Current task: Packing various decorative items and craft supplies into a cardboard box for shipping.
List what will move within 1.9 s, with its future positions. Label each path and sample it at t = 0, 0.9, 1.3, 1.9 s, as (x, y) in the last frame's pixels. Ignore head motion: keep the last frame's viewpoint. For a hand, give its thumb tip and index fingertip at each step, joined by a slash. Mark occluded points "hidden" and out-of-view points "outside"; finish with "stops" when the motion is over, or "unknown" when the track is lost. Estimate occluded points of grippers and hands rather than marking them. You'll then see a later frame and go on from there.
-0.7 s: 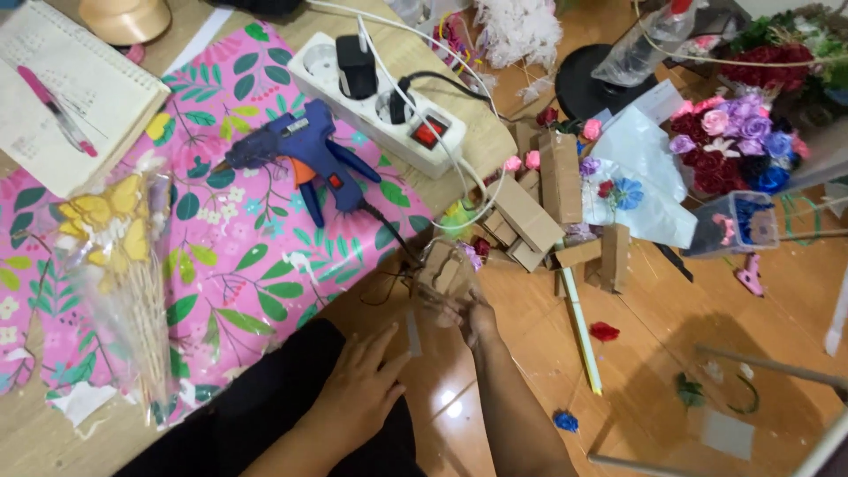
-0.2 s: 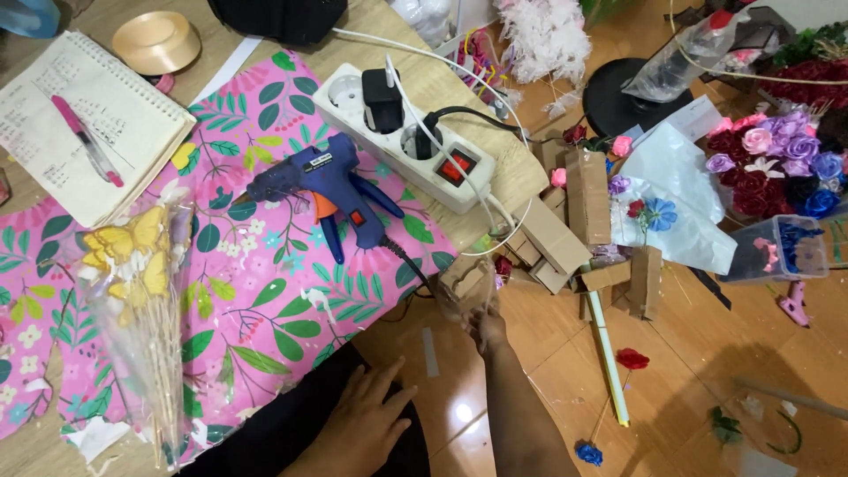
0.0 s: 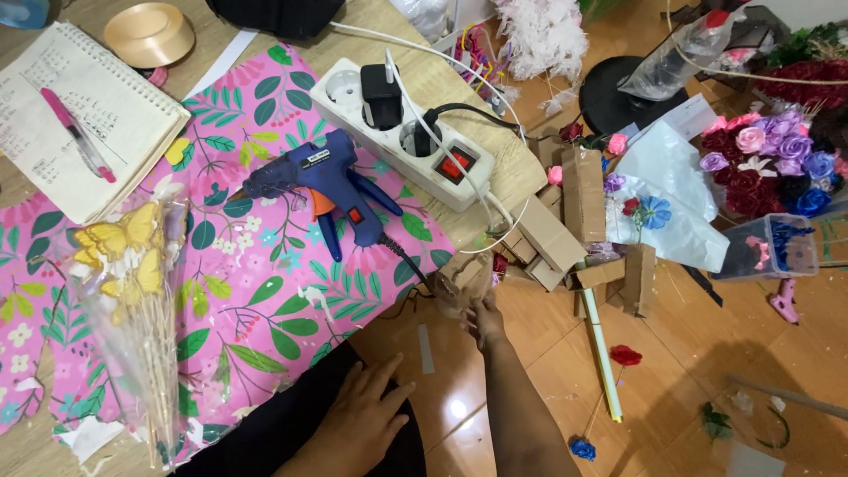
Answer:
small brown cardboard piece: (465, 278) (460, 289) (453, 298) (459, 299)
right hand: (475, 296)/(475, 297) (460, 328)/(457, 320) (453, 330)/(465, 314) (476, 322)/(485, 322)

